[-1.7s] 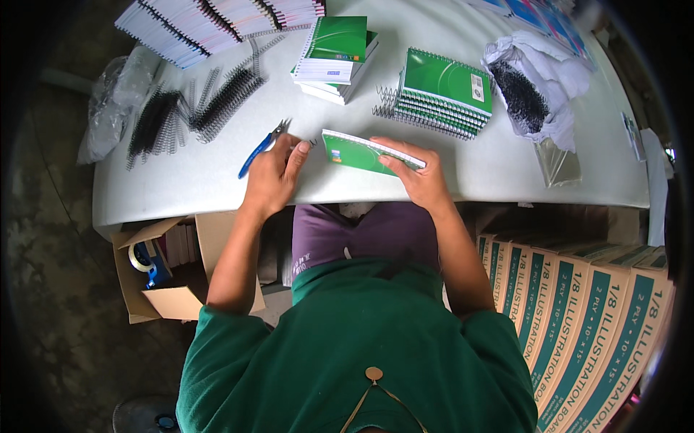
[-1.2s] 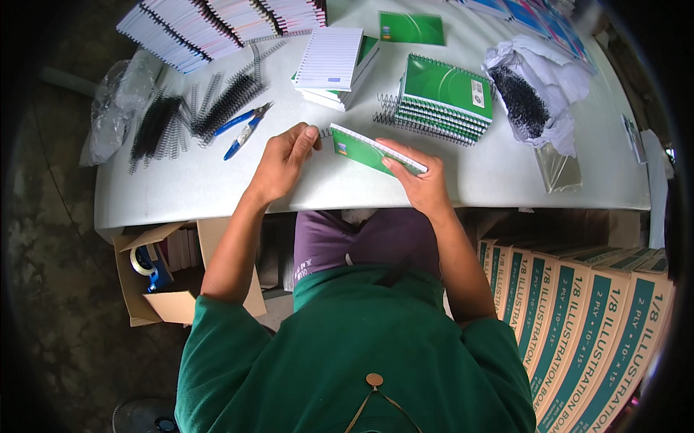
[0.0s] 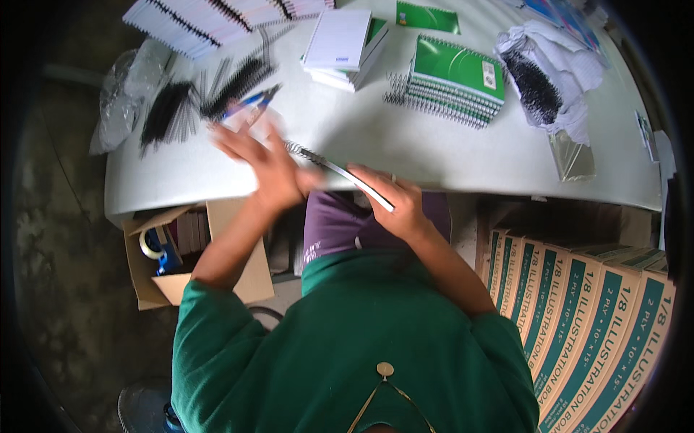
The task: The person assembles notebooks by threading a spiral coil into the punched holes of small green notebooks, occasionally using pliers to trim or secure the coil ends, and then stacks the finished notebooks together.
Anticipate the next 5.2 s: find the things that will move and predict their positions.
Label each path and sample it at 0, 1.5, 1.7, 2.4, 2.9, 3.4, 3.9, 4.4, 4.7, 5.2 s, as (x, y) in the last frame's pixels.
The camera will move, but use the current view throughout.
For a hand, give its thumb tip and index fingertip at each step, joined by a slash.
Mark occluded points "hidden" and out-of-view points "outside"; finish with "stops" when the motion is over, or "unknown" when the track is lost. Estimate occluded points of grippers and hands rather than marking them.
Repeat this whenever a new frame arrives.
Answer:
small green notebook: (349, 179) (355, 173) (347, 157) (357, 157) (468, 73) (454, 68) stops
green notebook cover sheet: (427, 18) (427, 18) (427, 18) (427, 18) (427, 18) (427, 18) (474, 46) (481, 49) outside (350, 48)
black spiral coil: (288, 146) (321, 157) (337, 143) (337, 142) (462, 90) (447, 89) (440, 82) stops
left hand: (332, 191)/(274, 132) (389, 206)/(366, 135) (381, 185)/(386, 153) (374, 162)/(384, 147) (430, 89)/(435, 60) (411, 57)/(403, 64) (418, 108)/(412, 91) (345, 93)/(339, 83) (327, 72)/(306, 43) (358, 81)/(358, 45)
right hand: (365, 186)/(353, 167) (356, 178)/(378, 127) (363, 164)/(396, 109) (365, 158)/(392, 104) (499, 113)/(498, 81) (481, 96)/(500, 87) (474, 44)/(466, 36) (480, 67)/(478, 44) outside (301, 13)/outside

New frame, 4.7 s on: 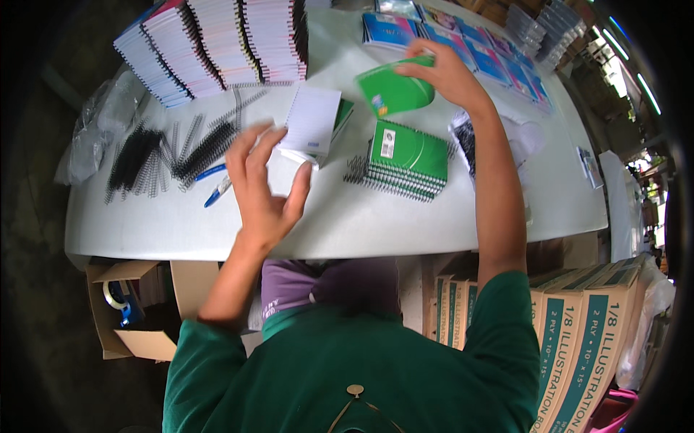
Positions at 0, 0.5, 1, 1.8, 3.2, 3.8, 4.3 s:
green notebook cover sheet: (397, 87) (325, 125) (318, 120) (309, 111) (298, 110) stops
left hand: (310, 164)/(297, 137) (329, 162)/(333, 129) (318, 139)/(313, 128) (304, 124)/(300, 124) (298, 122)/(302, 120) stops
right hand: (398, 75)/(407, 68) (286, 87)/(307, 51) (355, 99)/(362, 80) (325, 157)/(339, 124) (335, 143)/(341, 128) stops

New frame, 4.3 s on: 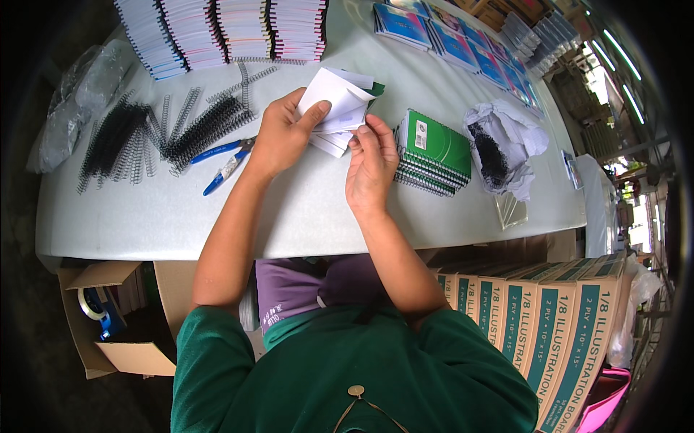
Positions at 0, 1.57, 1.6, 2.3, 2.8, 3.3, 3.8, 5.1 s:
small green notebook with lined pages: (338, 103) (340, 105) (340, 105) (337, 105) (340, 109) (367, 192) (357, 205) (367, 196)
green notebook cover sheet: (331, 91) hidden hidden hidden (341, 104) (361, 193) (352, 206) (363, 198)
left hand: (328, 103)/(328, 103) (319, 95)/(326, 102) (320, 96)/(326, 102) (322, 100)/(330, 103) (316, 116)/(316, 95) (317, 218)/(312, 147) (265, 170)/(274, 145) (308, 170)/(300, 204)
right hand: (363, 128)/(367, 115) (348, 125)/(364, 106) (346, 125)/(364, 106) (344, 126)/(360, 110) (330, 130)/(366, 112) (395, 197)/(384, 176) (363, 214)/(358, 195) (375, 205)/(370, 187)

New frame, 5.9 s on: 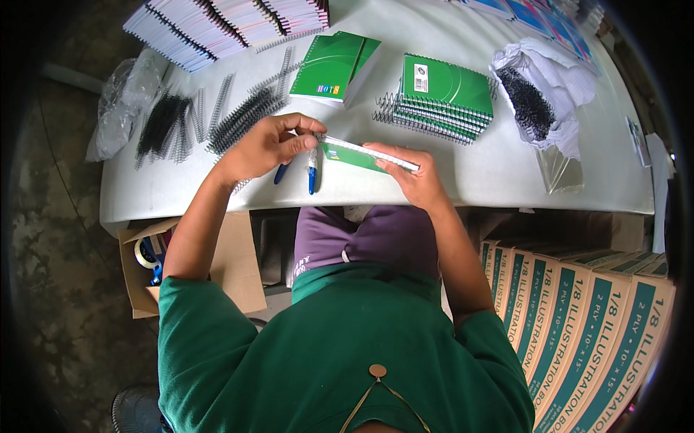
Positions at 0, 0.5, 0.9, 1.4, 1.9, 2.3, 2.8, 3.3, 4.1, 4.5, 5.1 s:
small green notebook with lined pages: (368, 156) (365, 156) (359, 171) (373, 186) (349, 190) (348, 181) (336, 187) (308, 214) (327, 165) stops
green notebook cover sheet: (364, 158) (363, 158) (352, 170) hidden hidden hidden hidden hidden hidden hidden hidden
black spiral coil: (273, 149) (283, 134) (284, 136) (318, 141) (296, 158) (308, 153) (301, 169) (282, 199) (310, 151) (312, 149) (312, 157)
left hand: (313, 135)/(320, 134) (317, 145)/(321, 126) (346, 189)/(327, 127) (353, 208)/(323, 148) (332, 181)/(269, 125) (357, 238)/(345, 185) (363, 217)/(323, 147) (337, 103)/(328, 63) (359, 248)/(344, 176) (364, 221)/(345, 158) (348, 186)/(365, 152)
right hand: (379, 164)/(368, 147) (375, 165)/(367, 145) (373, 178)/(366, 154) (386, 192)/(375, 166) (357, 195)/(359, 183) (350, 201)/(357, 185) (336, 202)/(348, 169) (314, 215)/(311, 210) (340, 185)/(329, 161) (343, 185)/(334, 159) (345, 180)/(340, 169)

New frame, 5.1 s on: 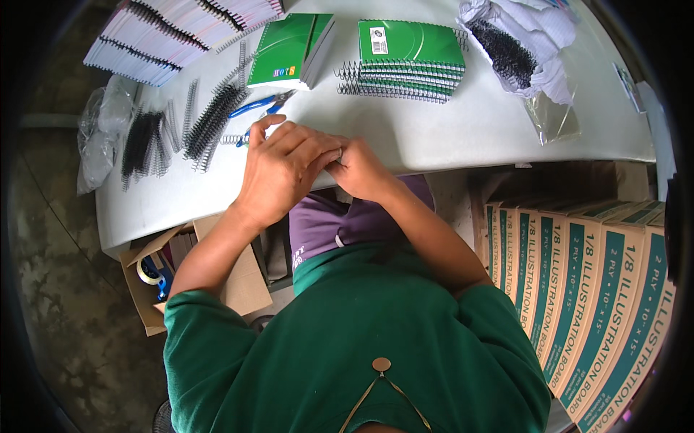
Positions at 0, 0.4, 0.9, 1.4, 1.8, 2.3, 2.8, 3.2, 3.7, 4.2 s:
small green notebook with lined pages: (298, 152) (299, 151) (304, 153) (303, 151) outside (409, 41) (405, 37) stops
small green notebook: (280, 52) (280, 52) (280, 52) (280, 52) (280, 52) (280, 52) (280, 52) (280, 52) (352, 127) (343, 123)
black spiral coil: (280, 143) (281, 143) (285, 143) (283, 150) outside (417, 21) (410, 16) stops
left hand: (323, 166)/(332, 128) (323, 152)/(324, 128) (325, 156)/(331, 137) (337, 159)/(331, 134) (397, 34)/(385, 6) (362, 38)/(345, 39) (338, 36)/(351, 66) (355, 65)/(330, 42) (265, 143)/(274, 111) (196, 96)/(193, 97)
right hand: (320, 160)/(313, 151) (311, 158)/(312, 145) (311, 156)/(312, 149) (323, 154)/(319, 133) (483, 53)/(493, 39) (444, 53)/(463, 43) (448, 48)/(453, 36) (454, 53)/(474, 42) (381, 111)/(356, 108) (353, 125)/(340, 108)

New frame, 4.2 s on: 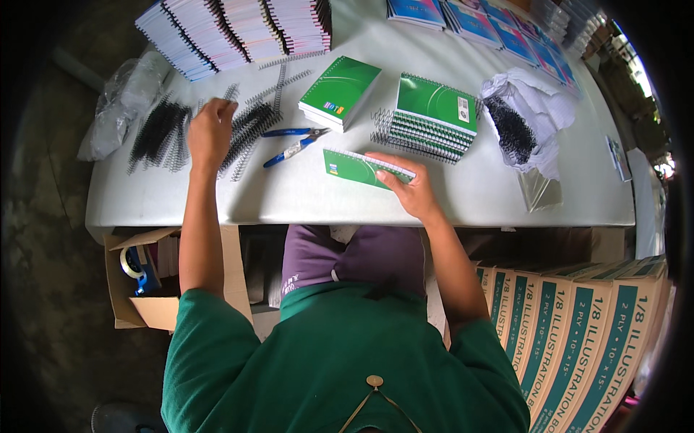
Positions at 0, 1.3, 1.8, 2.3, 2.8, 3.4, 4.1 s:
small green notebook: (367, 170) (359, 181) (347, 211) (347, 211) (340, 209) (344, 191) (344, 189)
black spiral coil: (224, 104) (294, 143) (285, 171) (302, 178) (310, 188) (325, 177) (324, 183)
left hand: (237, 105)/(231, 105) (342, 196)/(327, 136) (332, 242)/(295, 175) (336, 262)/(321, 208) (339, 256)/(327, 196) (359, 208)/(367, 190) (363, 200)/(370, 180)
right hand: (378, 174)/(369, 157) (367, 192)/(361, 171) (357, 216)/(349, 197) (353, 216)/(344, 195) (336, 216)/(339, 184) (343, 195)/(365, 153) (349, 194)/(365, 157)

